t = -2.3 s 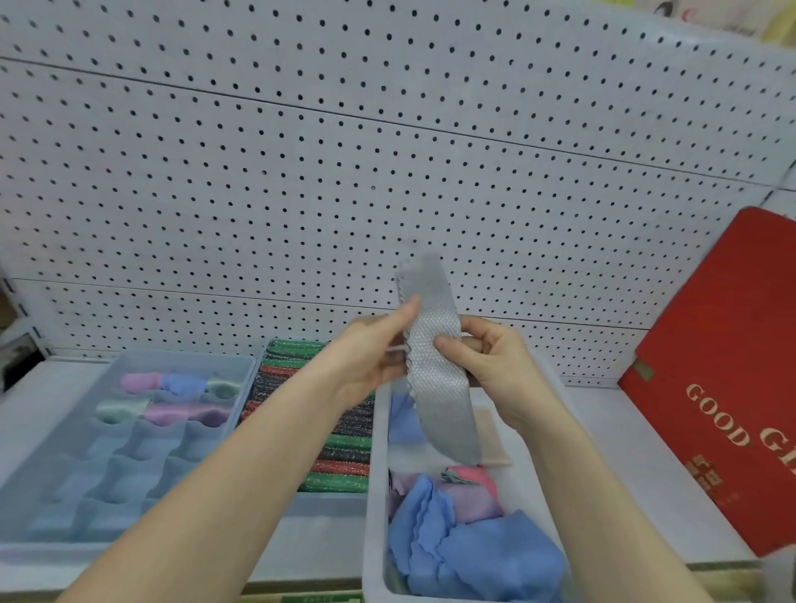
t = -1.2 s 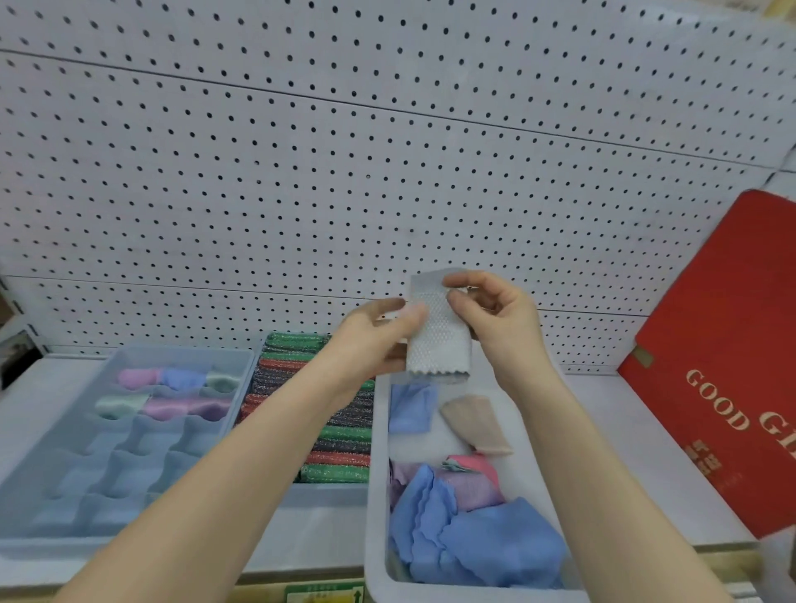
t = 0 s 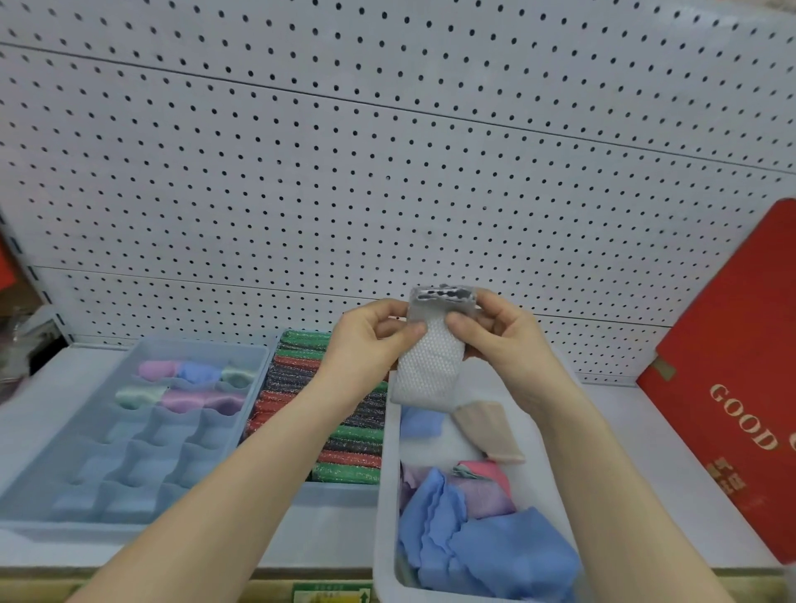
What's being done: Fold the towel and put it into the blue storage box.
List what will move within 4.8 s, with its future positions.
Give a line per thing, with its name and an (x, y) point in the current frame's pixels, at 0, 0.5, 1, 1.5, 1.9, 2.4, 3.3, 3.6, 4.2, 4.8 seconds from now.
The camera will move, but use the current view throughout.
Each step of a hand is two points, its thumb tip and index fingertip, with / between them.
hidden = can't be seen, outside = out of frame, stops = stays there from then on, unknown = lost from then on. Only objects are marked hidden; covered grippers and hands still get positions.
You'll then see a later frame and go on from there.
gray towel: (434, 349) (433, 342) (411, 337) (421, 314) (419, 316) (415, 343) (146, 389) (115, 417) (114, 428) (114, 428)
left hand: (422, 327)/(423, 316) (422, 327)/(425, 312) (394, 291)/(434, 331) (422, 311)/(432, 304) (412, 328)/(421, 302) (393, 336)/(395, 323) (42, 436)/(33, 411) (62, 420)/(76, 407) (60, 422)/(69, 431) (391, 408)/(403, 388)
right hand: (450, 319)/(443, 303) (461, 298)/(457, 295) (429, 340)/(425, 332) (432, 321)/(453, 307) (434, 319)/(431, 307) (441, 351)/(428, 351) (153, 402)/(158, 384) (127, 416)/(130, 406) (118, 417)/(129, 413) (484, 425)/(477, 416)

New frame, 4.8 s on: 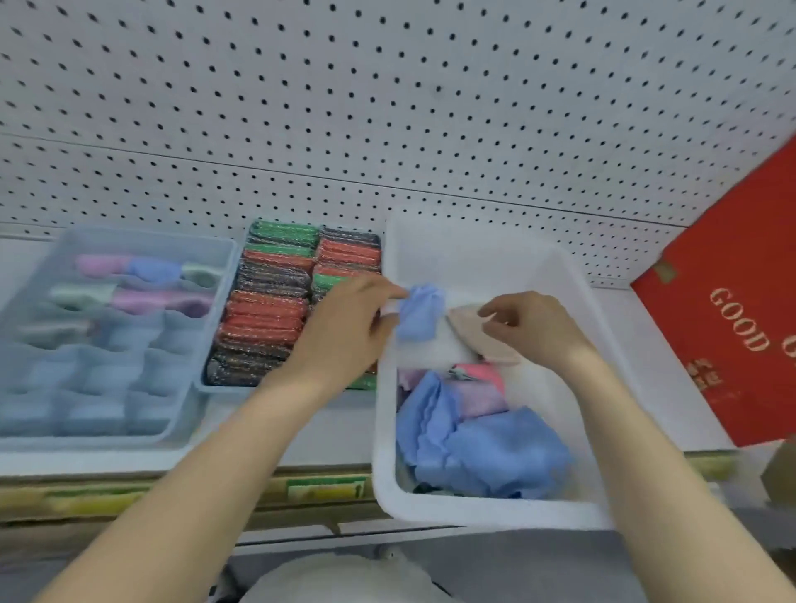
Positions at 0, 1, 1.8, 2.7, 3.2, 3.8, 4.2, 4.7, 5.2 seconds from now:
blue towel: (419, 312) (498, 263) (486, 246) (499, 215) (527, 235) (531, 247) (503, 263) (501, 220) (479, 235)
left hand: (390, 311)/(402, 289) (488, 235)/(479, 216) (497, 194)/(476, 171) (470, 135)/(475, 132) (511, 182)/(489, 88) (522, 179)/(499, 174) (505, 156)/(483, 172) (503, 164)/(469, 122) (472, 161)/(471, 177)
right hand: (489, 329)/(480, 319) (522, 230)/(531, 214) (514, 185)/(486, 183) (575, 134)/(580, 155) (589, 139)/(599, 160) (587, 150)/(605, 171) (553, 154)/(552, 179) (536, 147)/(551, 136) (489, 235)/(478, 224)

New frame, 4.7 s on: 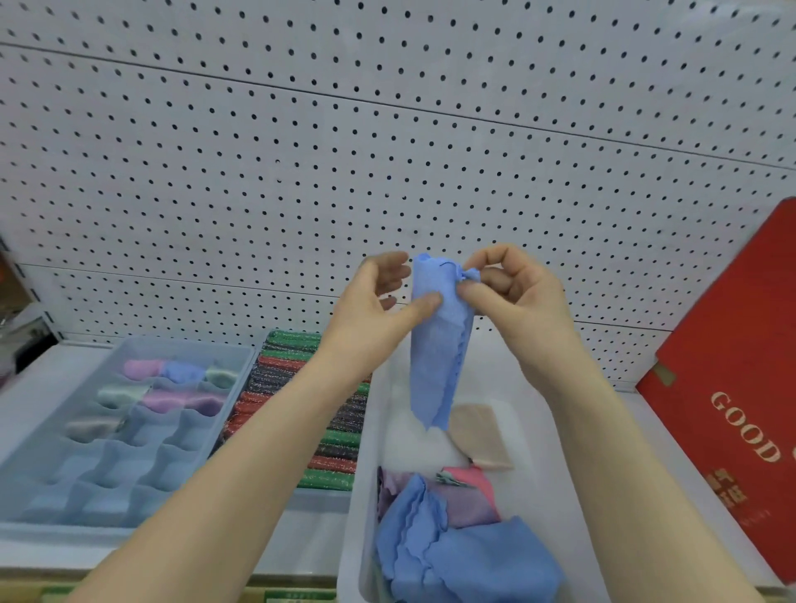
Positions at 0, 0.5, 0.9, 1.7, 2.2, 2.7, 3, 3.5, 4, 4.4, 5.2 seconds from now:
blue towel: (439, 338) (433, 348) (453, 309) (428, 324) (436, 340) (425, 353) (421, 348) (425, 336) (425, 351) (418, 358) (410, 375)
left hand: (437, 297)/(416, 265) (421, 292)/(425, 302) (427, 322)/(432, 311) (387, 319)/(392, 297) (417, 327)/(430, 319) (422, 329)/(431, 320) (417, 331)/(428, 315) (417, 315)/(420, 306) (402, 324)/(411, 325) (382, 334)/(421, 335) (382, 371)/(393, 353)
right hand: (461, 284)/(467, 278) (442, 347)/(435, 338) (472, 318)/(457, 309) (452, 330)/(443, 313) (446, 349)/(440, 338) (430, 334)/(417, 300) (434, 306)/(440, 310) (436, 305)/(433, 297) (455, 332)/(436, 333) (429, 331)/(419, 327) (430, 375)/(410, 360)

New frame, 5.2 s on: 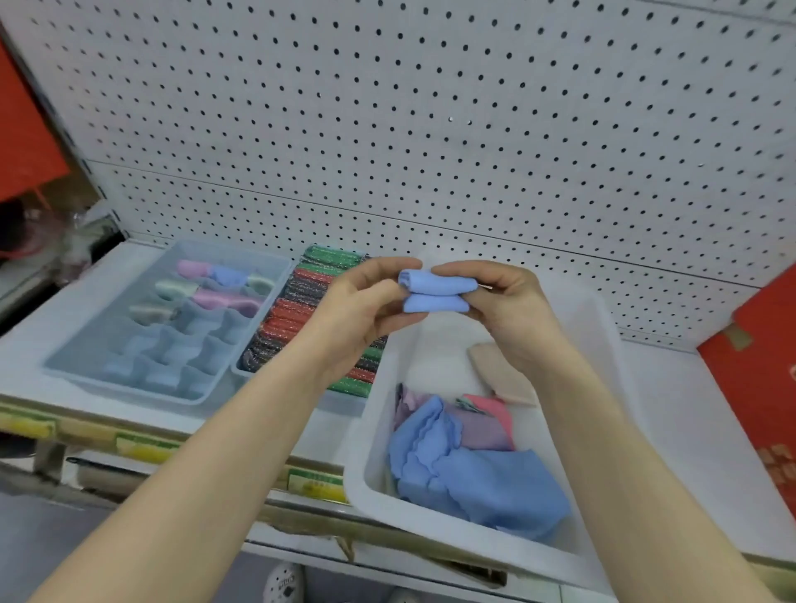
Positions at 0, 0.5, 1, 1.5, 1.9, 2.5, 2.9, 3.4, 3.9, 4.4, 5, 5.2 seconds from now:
blue towel: (435, 292) (337, 310) (202, 294) (184, 319) (192, 323) stops
beige towel: (500, 373) (500, 373) (500, 373) (500, 373) (500, 373) (500, 373) (484, 353) (495, 262) (473, 289) (468, 287) (475, 293) (486, 293)
left hand: (406, 285)/(420, 269) (320, 310)/(324, 280) (115, 298)/(116, 274) (132, 307)/(134, 267) (129, 314)/(135, 278) (411, 369)/(430, 356) (408, 368)/(428, 364) (487, 289)/(462, 245) (492, 255)/(468, 258) (483, 216)/(487, 190) (440, 205)/(433, 163) (450, 229)/(445, 223)
right hand: (458, 296)/(437, 275) (335, 314)/(334, 300) (206, 302)/(195, 282) (184, 320)/(194, 310) (207, 299)/(208, 290) (498, 378)/(491, 370) (494, 364)/(493, 362) (547, 256)/(525, 256) (507, 239)/(508, 240) (498, 204)/(489, 212) (546, 199)/(526, 192) (536, 198)/(516, 190)

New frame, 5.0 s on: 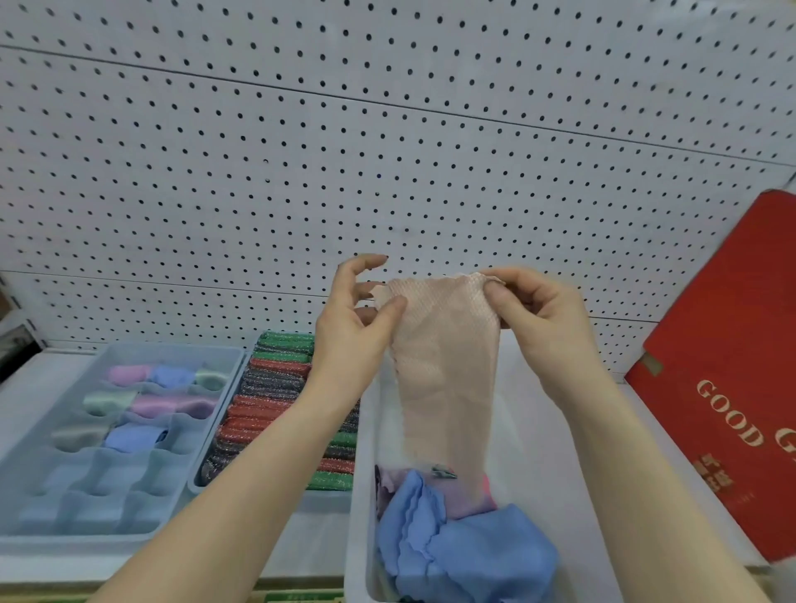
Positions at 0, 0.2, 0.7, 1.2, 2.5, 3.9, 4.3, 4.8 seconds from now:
beige towel: (444, 373) (454, 371) (431, 373) (427, 353) (451, 361) (439, 390) (449, 375) (439, 335)
left hand: (402, 297)/(391, 262) (411, 315)/(407, 311) (404, 303)/(400, 301) (416, 291)/(411, 245) (469, 303)/(461, 314) (426, 356)/(433, 341) (409, 331)/(425, 327) (422, 334)/(411, 305)
right hand: (490, 286)/(473, 282) (482, 286)/(465, 281) (491, 303)/(475, 285) (471, 317)/(462, 305) (466, 286)/(468, 266) (454, 336)/(445, 335) (464, 336)/(458, 339) (468, 297)/(449, 287)

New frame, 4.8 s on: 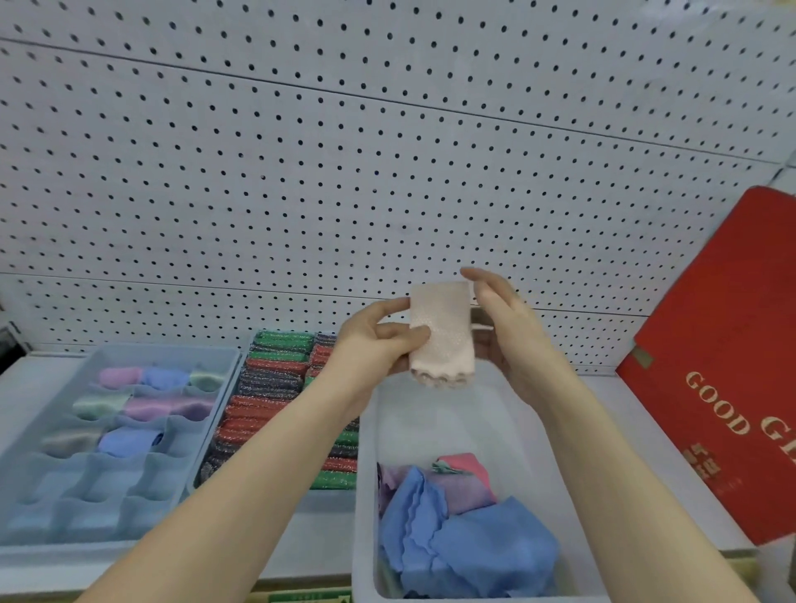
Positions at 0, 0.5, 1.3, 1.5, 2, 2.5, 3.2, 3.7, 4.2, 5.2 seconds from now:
beige towel: (442, 332) (422, 318) (423, 349) (425, 365) (423, 353) (422, 356) (306, 408) (120, 425) (134, 434) (195, 455)
left hand: (424, 331)/(413, 302) (423, 326)/(424, 306) (416, 329)/(418, 308) (414, 337)/(416, 331) (415, 336)/(414, 331) (393, 345)/(409, 333) (263, 436)/(273, 407) (109, 439)/(140, 413) (129, 439)/(150, 424) (381, 433)/(393, 414)
right hand: (470, 294)/(450, 284) (461, 326)/(430, 315) (436, 324)/(425, 322) (441, 336)/(427, 328) (457, 332)/(427, 327) (435, 354)/(422, 334) (330, 413)/(325, 398) (186, 429)/(176, 422) (204, 477)/(188, 461) (437, 505)/(399, 502)

